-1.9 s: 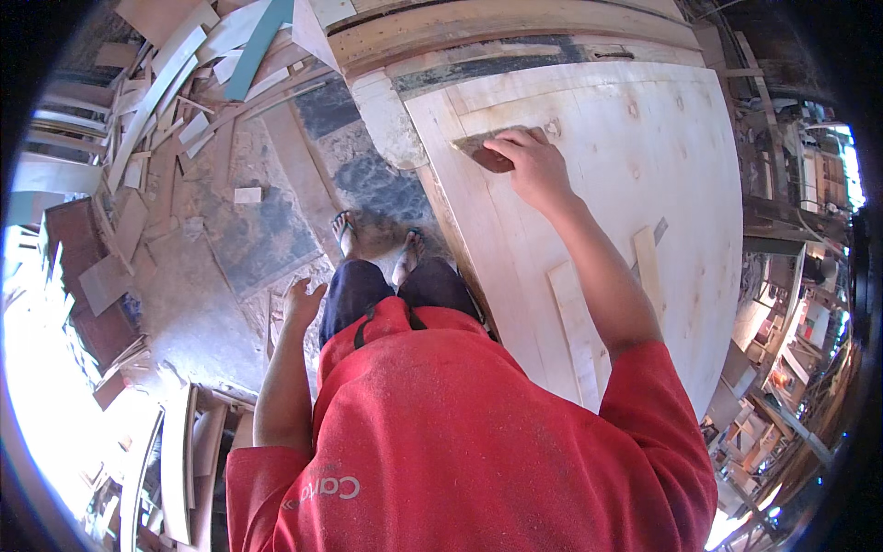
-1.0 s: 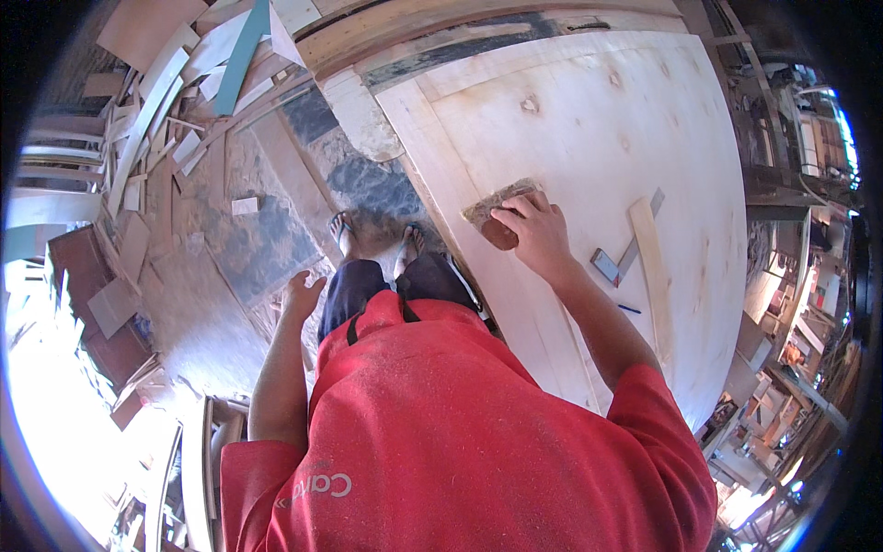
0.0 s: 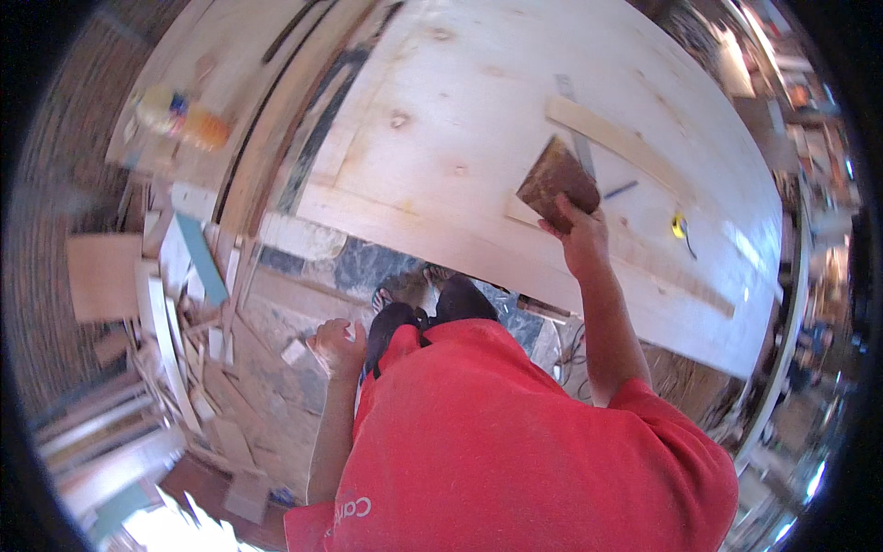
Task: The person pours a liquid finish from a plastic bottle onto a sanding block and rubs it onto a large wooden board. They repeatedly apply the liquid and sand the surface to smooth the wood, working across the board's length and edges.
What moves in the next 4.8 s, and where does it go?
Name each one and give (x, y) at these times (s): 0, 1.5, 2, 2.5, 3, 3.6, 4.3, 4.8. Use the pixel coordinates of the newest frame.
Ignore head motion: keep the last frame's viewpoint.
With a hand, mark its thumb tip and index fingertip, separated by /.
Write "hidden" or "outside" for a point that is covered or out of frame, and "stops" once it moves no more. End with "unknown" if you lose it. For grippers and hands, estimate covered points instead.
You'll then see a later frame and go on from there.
flat brown sanding block: (557, 185) (646, 248) (537, 206) (398, 200) (462, 226) (475, 222) (547, 251) (595, 255)
left hand: (359, 324)/(350, 326) (500, 202)/(492, 172) outside/(360, 505) (344, 494)/(301, 425) (352, 388)/(345, 389) (401, 413)/(392, 418) (400, 398)/(394, 405) (270, 323)/(271, 334)
right hand: (562, 194)/(562, 182) (655, 255)/(646, 244) (549, 209)/(539, 203) (422, 191)/(396, 194) (481, 214)/(469, 218) (501, 213)/(475, 216) (562, 258)/(544, 255) (605, 262)/(595, 248)

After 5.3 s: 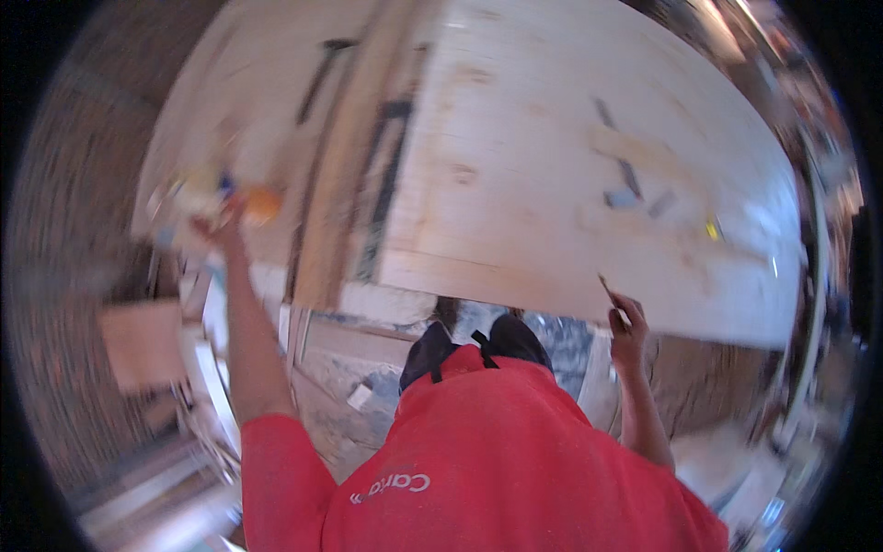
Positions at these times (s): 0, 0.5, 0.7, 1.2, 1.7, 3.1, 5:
flat brown sanding block: (613, 299) (611, 338) (633, 316) (646, 289) (632, 353) (661, 342) (490, 257)
plastic bottle of amber liquid: (221, 197) (211, 191) (230, 216) (607, 338) (639, 407) (685, 365) (520, 468)
left hand: (238, 200)/(201, 202) (215, 175)/(201, 174) (274, 167)/(238, 157) (538, 343)/(504, 285) (552, 382)/(577, 336) (597, 358)/(620, 313) (535, 451)/(505, 467)
right hand: (612, 312)/(613, 296) (604, 348)/(609, 337) (641, 318)/(629, 309) (659, 283)/(641, 269) (650, 339)/(624, 332) (677, 324)/(646, 322) (511, 240)/(489, 249)

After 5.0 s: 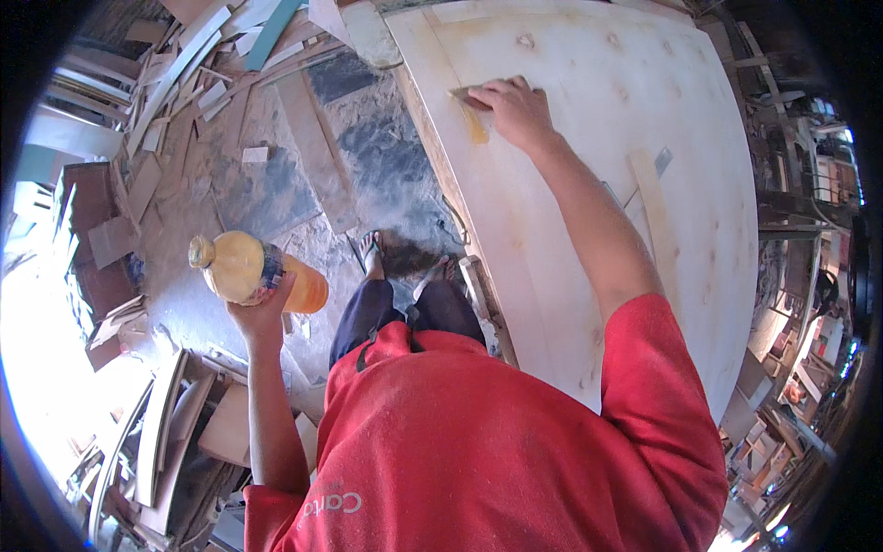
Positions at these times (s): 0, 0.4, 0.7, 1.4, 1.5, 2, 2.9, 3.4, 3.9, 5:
flat brown sanding block: (472, 97) (507, 173) (528, 210) (509, 198) (508, 217) (551, 277) (500, 168) (524, 245) (553, 318) (565, 359)
plastic bottle of amber liquid: (262, 273) (281, 272) (293, 259) (309, 289) (310, 295) (299, 335) (317, 408) (321, 394) (327, 390) (350, 383)
left hand: (290, 275)/(255, 256) (310, 275)/(275, 253) (323, 268)/(288, 244) (341, 296)/(303, 272) (343, 300)/(307, 277) (328, 341)/(294, 316) (337, 403)/(304, 396) (343, 392)/(309, 381) (350, 388)/(315, 372) (377, 385)/(338, 365)
right hand: (501, 105)/(478, 93) (524, 183)/(504, 177) (548, 223)/(524, 210) (530, 212)/(512, 198) (532, 229)/(515, 215) (567, 290)/(550, 275) (533, 173)/(508, 160) (553, 248)/(534, 242) (572, 327)/(555, 313) (570, 366)/(561, 358)

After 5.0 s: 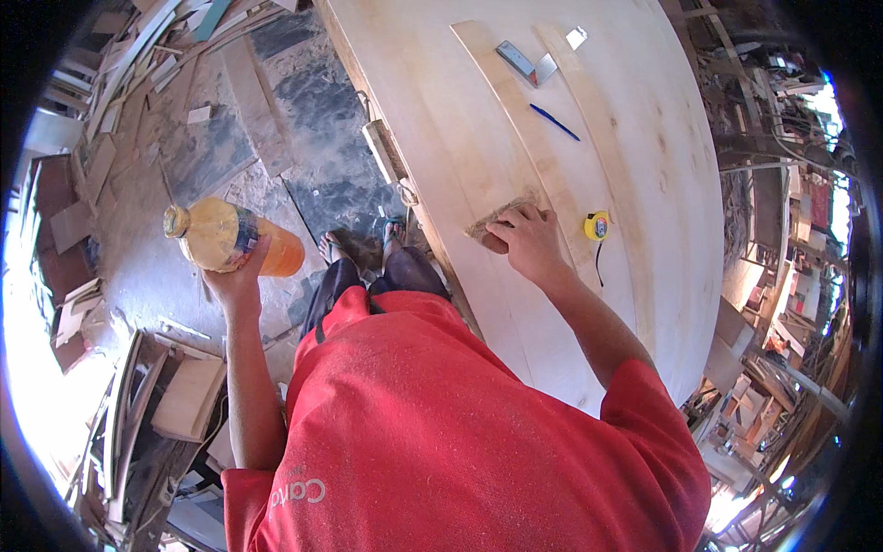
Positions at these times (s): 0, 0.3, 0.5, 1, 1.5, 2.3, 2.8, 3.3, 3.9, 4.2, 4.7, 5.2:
flat brown sanding block: (497, 228) (486, 173) (441, 103) (414, 66) (467, 181) (562, 250) (481, 170) (455, 143) (503, 287) (543, 280) (417, 307) (409, 325)
plastic bottle of amber liquid: (237, 239) (235, 243) (233, 252) (227, 291) (244, 276) (218, 306) (234, 331) (254, 348) (265, 304) (285, 279) (250, 245) (234, 238)
left hand: (264, 239)/(227, 221) (261, 241)/(226, 227) (258, 249)/(223, 236) (250, 283)/(216, 278) (270, 273)/(232, 259) (239, 308)/(203, 285) (253, 329)/(216, 315) (276, 343)/(234, 332) (295, 311)/(256, 286) (319, 302)/(280, 253) (245, 260)/(280, 197) (243, 228)/(314, 180)
right hand: (505, 236)/(492, 227) (511, 181)/(487, 169) (473, 111)/(450, 101) (439, 65)/(422, 60) (484, 190)/(469, 181) (565, 259)/(564, 240) (497, 186)/(489, 166) (484, 156)/(463, 142) (519, 300)/(505, 284) (531, 293)/(531, 278) (445, 301)/(420, 270) (438, 315)/(402, 275)

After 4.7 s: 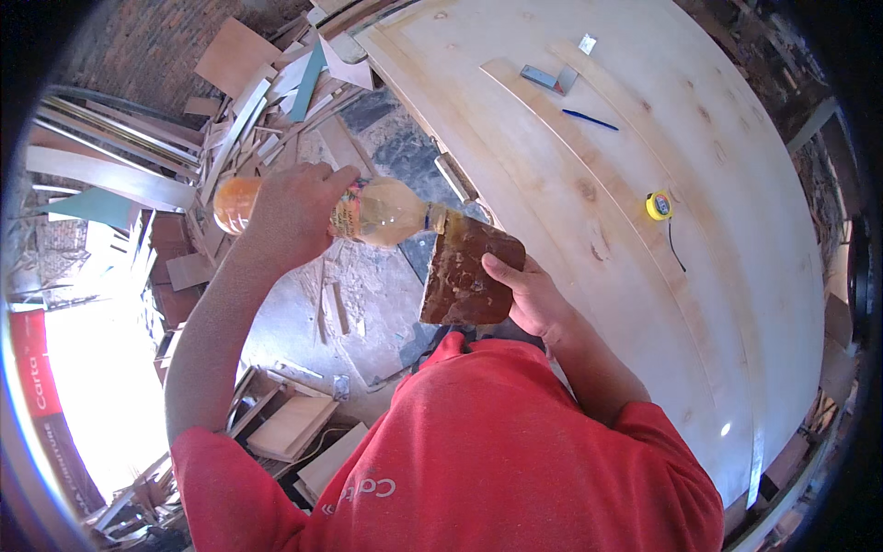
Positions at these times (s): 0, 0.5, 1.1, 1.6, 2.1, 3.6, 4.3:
flat brown sanding block: (470, 270) (456, 275) (441, 287) (417, 305) (412, 331) (535, 189) (514, 176)
plastic bottle of amber liquid: (331, 210) (312, 178) (294, 203) (297, 237) (318, 273) (366, 361) (364, 353)
left hand: (328, 223)/(350, 177) (318, 175)/(359, 147) (298, 200)/(331, 170) (292, 234)/(309, 202) (329, 285)/(326, 243) (385, 357)/(356, 350) (384, 352)/(356, 344)
right hand: (490, 257)/(474, 243) (475, 258)/(451, 237) (458, 269)/(439, 250) (434, 287)/(420, 266) (421, 315)/(406, 288) (550, 202)/(529, 188) (533, 179)/(517, 172)

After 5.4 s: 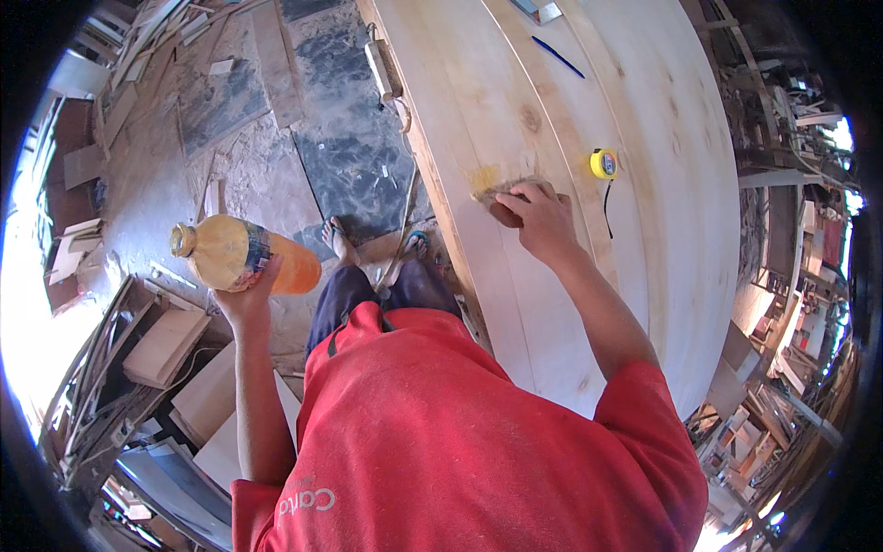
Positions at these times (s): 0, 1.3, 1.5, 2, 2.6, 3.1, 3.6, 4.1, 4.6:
flat brown sanding block: (506, 201) (512, 231) (492, 197) (487, 180) (526, 292) (538, 401) (570, 380) (525, 292) (528, 280)
plastic bottle of amber liquid: (250, 257) (281, 256) (281, 266) (275, 287) (239, 272) (190, 215) (209, 227) (272, 347) (313, 394)
left hand: (276, 259)/(243, 242) (309, 263)/(275, 240) (310, 272)/(275, 252) (306, 290)/(267, 270) (265, 277)/(228, 246) (208, 226)/(190, 191) (227, 238)/(204, 204) (291, 346)/(260, 332) (334, 392)/(294, 380)
right hand: (522, 213)/(503, 196) (536, 247)/(513, 226) (515, 215)/(494, 195) (506, 194)/(490, 179) (539, 309)/(527, 293) (536, 413)/(545, 394) (572, 396)/(580, 373) (537, 310)/(524, 288) (537, 296)/(526, 277)

